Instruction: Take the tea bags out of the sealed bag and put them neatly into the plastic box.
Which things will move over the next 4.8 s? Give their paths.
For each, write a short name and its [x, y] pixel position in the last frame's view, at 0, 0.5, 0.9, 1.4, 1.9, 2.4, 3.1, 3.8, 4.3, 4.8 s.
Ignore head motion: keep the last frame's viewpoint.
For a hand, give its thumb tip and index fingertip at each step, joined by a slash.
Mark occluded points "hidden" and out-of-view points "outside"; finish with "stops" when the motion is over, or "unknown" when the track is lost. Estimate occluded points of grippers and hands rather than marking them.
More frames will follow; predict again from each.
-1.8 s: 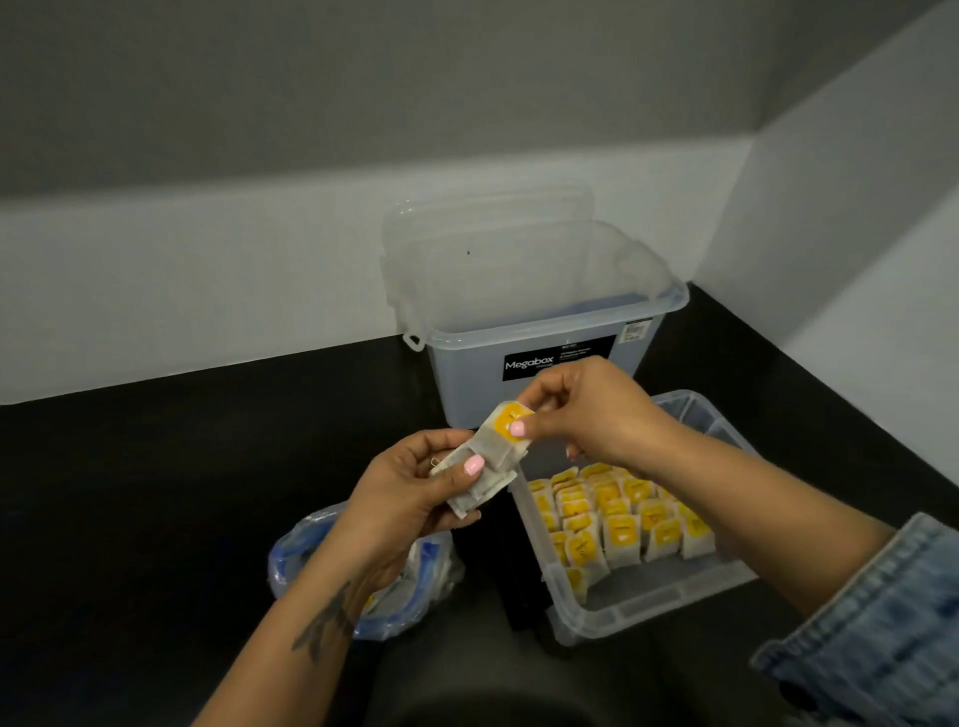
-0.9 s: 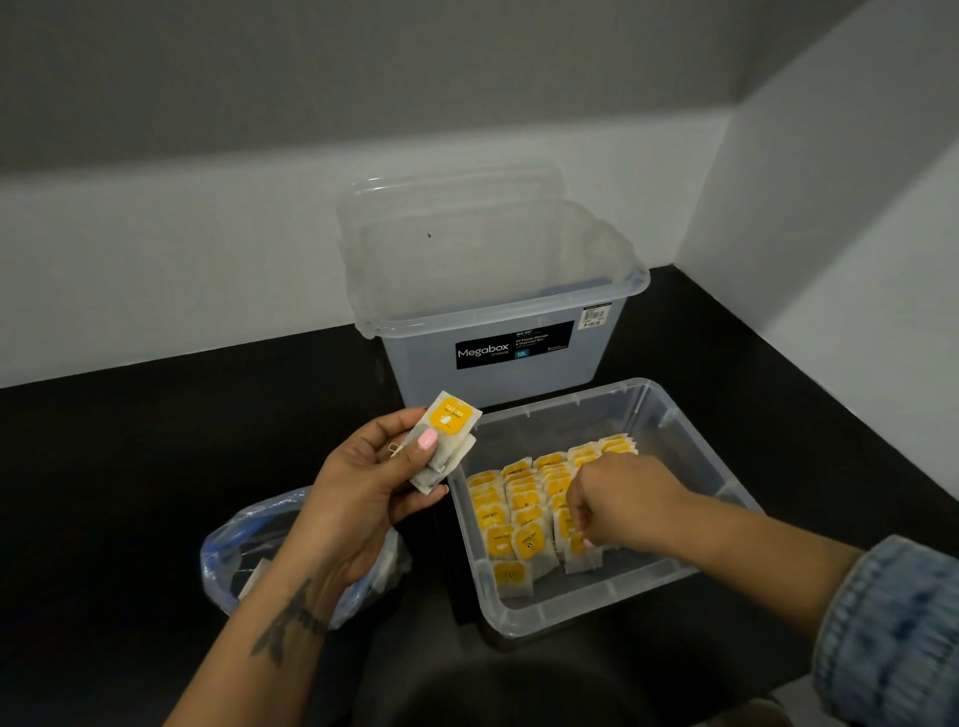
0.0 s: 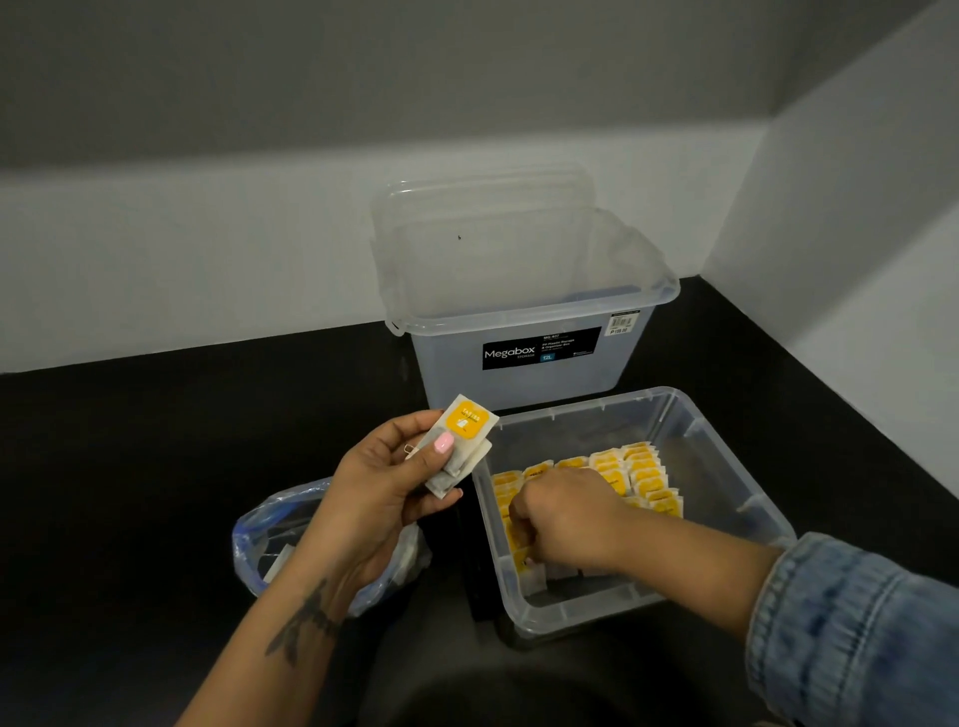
tea bag with yellow tag: [460, 432] [483, 434] [510, 431] [654, 524] [639, 541] [642, 554] stops
tea bag with yellow tag: hidden hidden hidden [485, 443] [490, 448] [509, 449] [533, 447] [667, 503] [680, 542] [681, 546]
tea bag with yellow tag: hidden hidden hidden hidden hidden hidden [503, 442] [516, 435] [517, 437] [524, 438]
left hand: [447, 443]/[454, 415] [476, 445]/[475, 418] [497, 445]/[493, 416] [478, 434]/[475, 406] [481, 441]/[480, 411] [504, 442]/[505, 414] [511, 465]/[517, 419] [511, 448]/[508, 401] [510, 450]/[507, 406] [518, 453]/[511, 413]
right hand: [522, 534]/[518, 524] [524, 438]/[520, 450] [521, 422]/[523, 425] [646, 508]/[635, 501] [641, 516]/[635, 519] [600, 477]/[606, 477] [549, 446]/[547, 437] [668, 484]/[658, 482] [668, 502]/[671, 503] [677, 506]/[671, 499]

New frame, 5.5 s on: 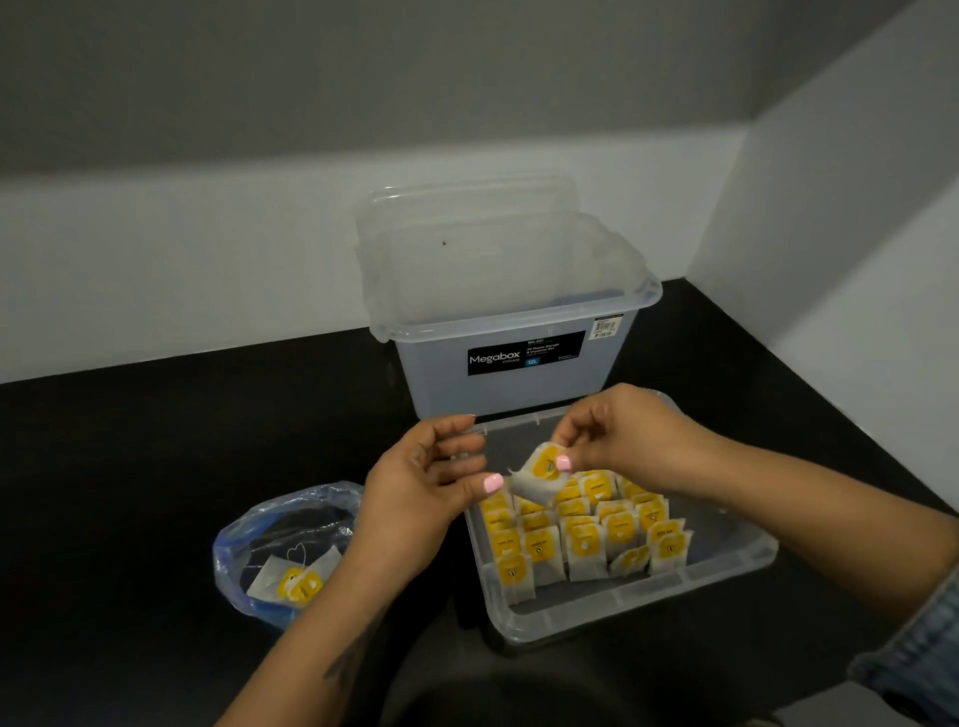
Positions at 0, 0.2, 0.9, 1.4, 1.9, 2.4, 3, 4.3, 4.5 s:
clear zip bag with blue seal: [304, 553] [304, 553] [304, 553] [304, 553] [290, 580] [293, 583] [303, 581] [308, 573] [308, 573]
tea bag with yellow tag: [541, 471] [563, 532] [553, 574] [558, 564] stops
tea bag with yellow tag: [315, 579] [315, 579] [315, 579] [315, 579] hidden hidden hidden [299, 519] [335, 486]
tea bag with yellow tag: [279, 580] [279, 580] [279, 580] [279, 580] [279, 580] hidden hidden [244, 526] [269, 501]
left hand: [499, 483]/[482, 421] [474, 476]/[461, 420] [394, 469]/[385, 418] [274, 523]/[241, 459] [265, 594]/[228, 498] [262, 586]/[241, 502] [264, 562]/[249, 497] [241, 479]/[277, 461] [268, 483]/[286, 451]
right hand: [548, 462]/[542, 456] [556, 511]/[548, 503] [546, 545]/[548, 535] [437, 487]/[455, 482] [304, 602]/[334, 551] [296, 597]/[318, 559] [299, 584]/[327, 558] [264, 557]/[264, 500] [290, 522]/[287, 472]

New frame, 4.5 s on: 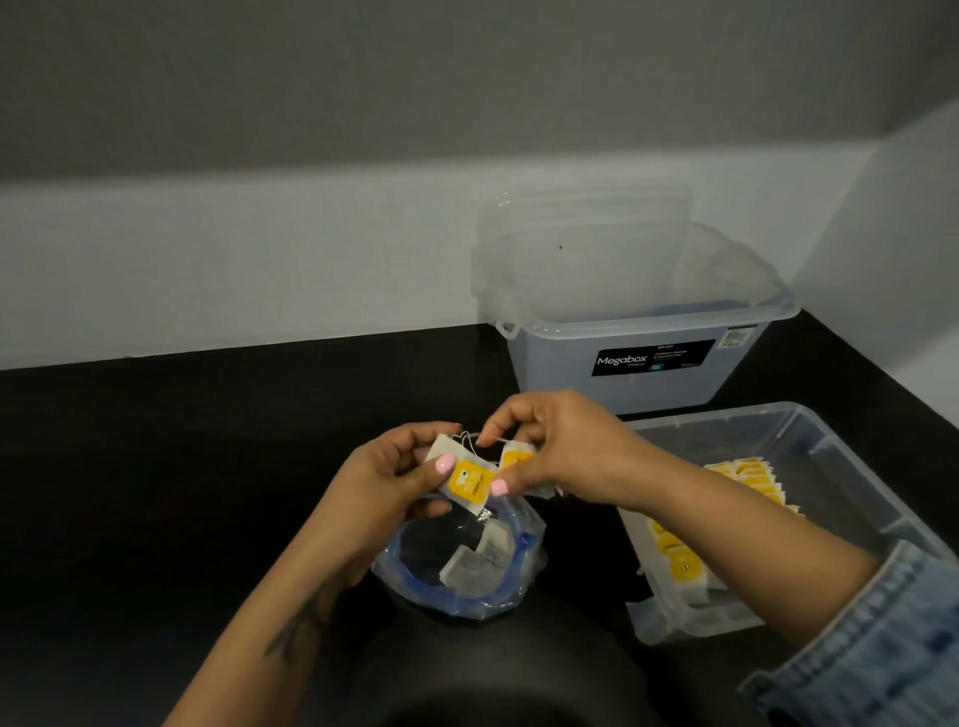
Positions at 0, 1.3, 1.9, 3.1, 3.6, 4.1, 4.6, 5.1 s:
clear zip bag with blue seal: [460, 555] [460, 555] [460, 555] [460, 555] [460, 555] [460, 555] [468, 576] [463, 581]
tea bag with yellow tag: [523, 465] [743, 583] [733, 575] hidden hidden [780, 576] stops
tea bag with yellow tag: [462, 474] [645, 447] [661, 455] [678, 587] [687, 584] [695, 582] stops
left hand: [451, 457]/[466, 430] [632, 447]/[642, 434] [651, 454]/[651, 444] [615, 448]/[615, 415] [527, 462]/[532, 429] [480, 494]/[487, 442] [454, 515]/[456, 487] [449, 526]/[452, 497]
right hand: [481, 494]/[476, 448] [738, 579]/[740, 562] [720, 553]/[717, 532] [674, 570]/[665, 556] [656, 556]/[645, 544] [596, 489]/[607, 477] [490, 548]/[477, 538] [459, 541]/[464, 522]

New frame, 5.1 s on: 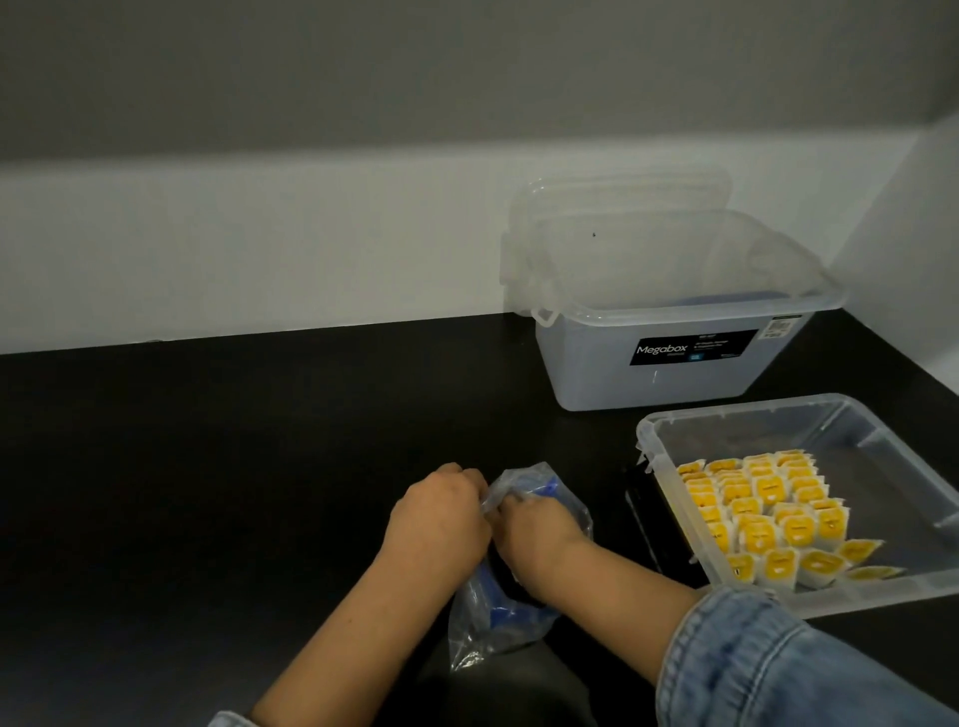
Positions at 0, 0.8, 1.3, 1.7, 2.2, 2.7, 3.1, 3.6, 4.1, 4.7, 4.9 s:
clear zip bag with blue seal: [509, 567] [512, 561] [543, 549] stops
tea bag with yellow TEA tag: hidden [514, 555] [537, 445] [579, 453] [652, 410] [786, 412] [743, 580] [712, 582] [753, 575] stops
tea bag with yellow tag: hidden hidden [528, 452] [538, 454] [613, 424] [634, 418] [654, 418] [675, 417] [779, 386] [826, 534] [791, 574]
left hand: [492, 512]/[493, 483] [486, 504]/[484, 470] [479, 409]/[480, 417] [538, 424]/[567, 418] [600, 397]/[608, 375] [607, 388]/[611, 360] [620, 392]/[623, 363] [640, 391]/[643, 363] [740, 378]/[719, 344] [718, 432]/[722, 385] [708, 433]/[713, 388]
right hand: [498, 528]/[500, 509] [506, 548]/[494, 530] [534, 435]/[535, 430] [558, 460]/[540, 449] [638, 443]/[642, 429] [792, 419]/[799, 406] [733, 558]/[712, 545] [696, 560]/[689, 542] [755, 406]/[763, 406] [787, 512]/[790, 515] [762, 548]/[751, 546]

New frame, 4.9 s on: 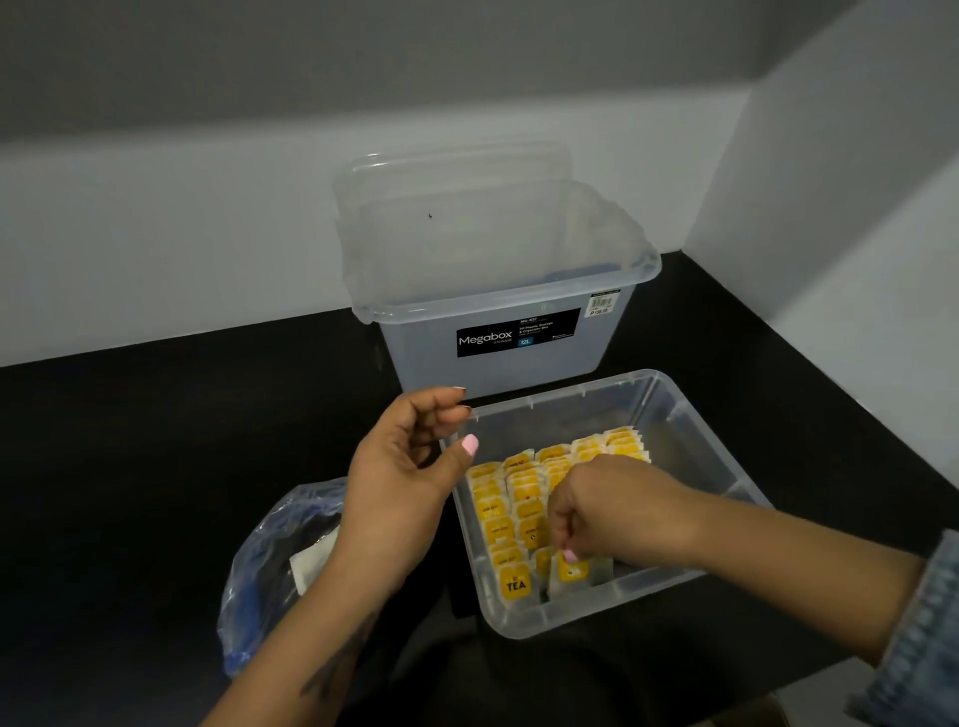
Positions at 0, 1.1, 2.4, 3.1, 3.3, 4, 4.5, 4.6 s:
clear zip bag with blue seal: [292, 573] [292, 573] [276, 593] [293, 575] stops
tea bag with yellow tag: hidden hidden [304, 550] [292, 459] [332, 455] [644, 504] [639, 544] [632, 540]
tea bag with yellow tag: hidden hidden [286, 562] [227, 503] [276, 487] [490, 453] [498, 433] [499, 431]
left hand: [474, 440]/[468, 393] [291, 492]/[283, 424] [266, 529]/[270, 480] [278, 474]/[308, 460] [332, 462]/[347, 447] [511, 446]/[524, 426] [517, 427]/[530, 405] [518, 426]/[529, 404]
right hand: [557, 546]/[549, 544] [405, 496]/[413, 489] [314, 550]/[306, 537] [276, 518]/[272, 498] [335, 473]/[356, 438] [641, 479]/[631, 474] [636, 511]/[630, 518] [627, 504]/[624, 511]

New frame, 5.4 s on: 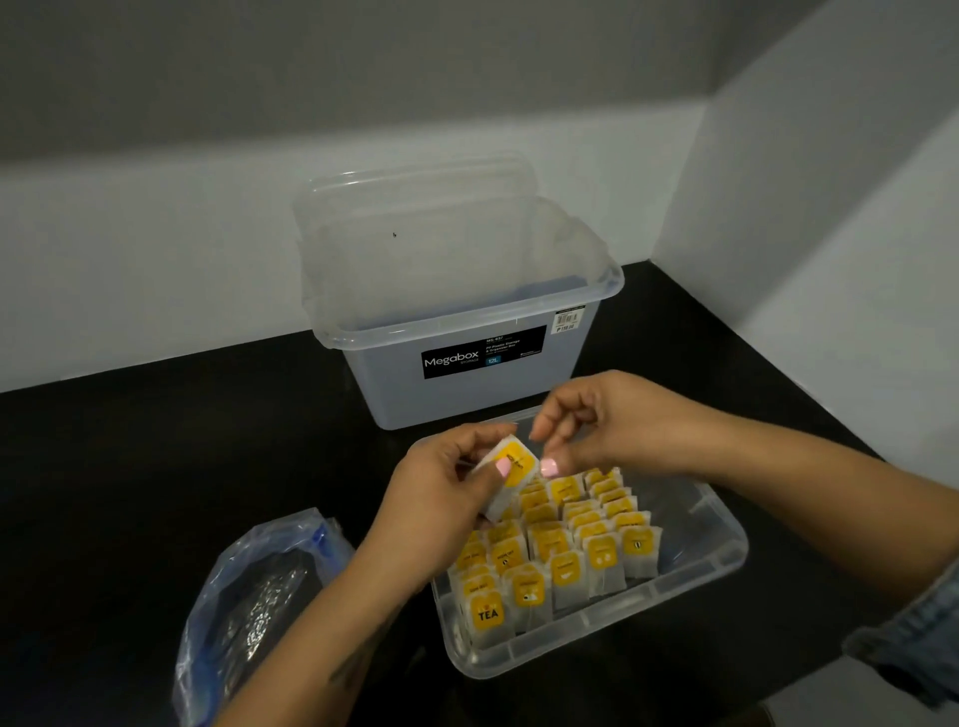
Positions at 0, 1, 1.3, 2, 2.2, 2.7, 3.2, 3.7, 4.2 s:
tea bag with yellow tag: [506, 472] [645, 556] [644, 559] [643, 569] stops
left hand: [514, 453]/[529, 428] [483, 472]/[478, 430] [455, 480]/[450, 436] [440, 491]/[443, 449] [437, 501]/[447, 459] [447, 516]/[458, 470] stops
right hand: [535, 472]/[526, 444] [622, 508]/[616, 503] [627, 509]/[619, 498] [545, 547]/[534, 529] [517, 535]/[499, 535] [512, 542]/[514, 541] [534, 563]/[529, 550] [535, 519]/[538, 512] [560, 539]/[557, 528]

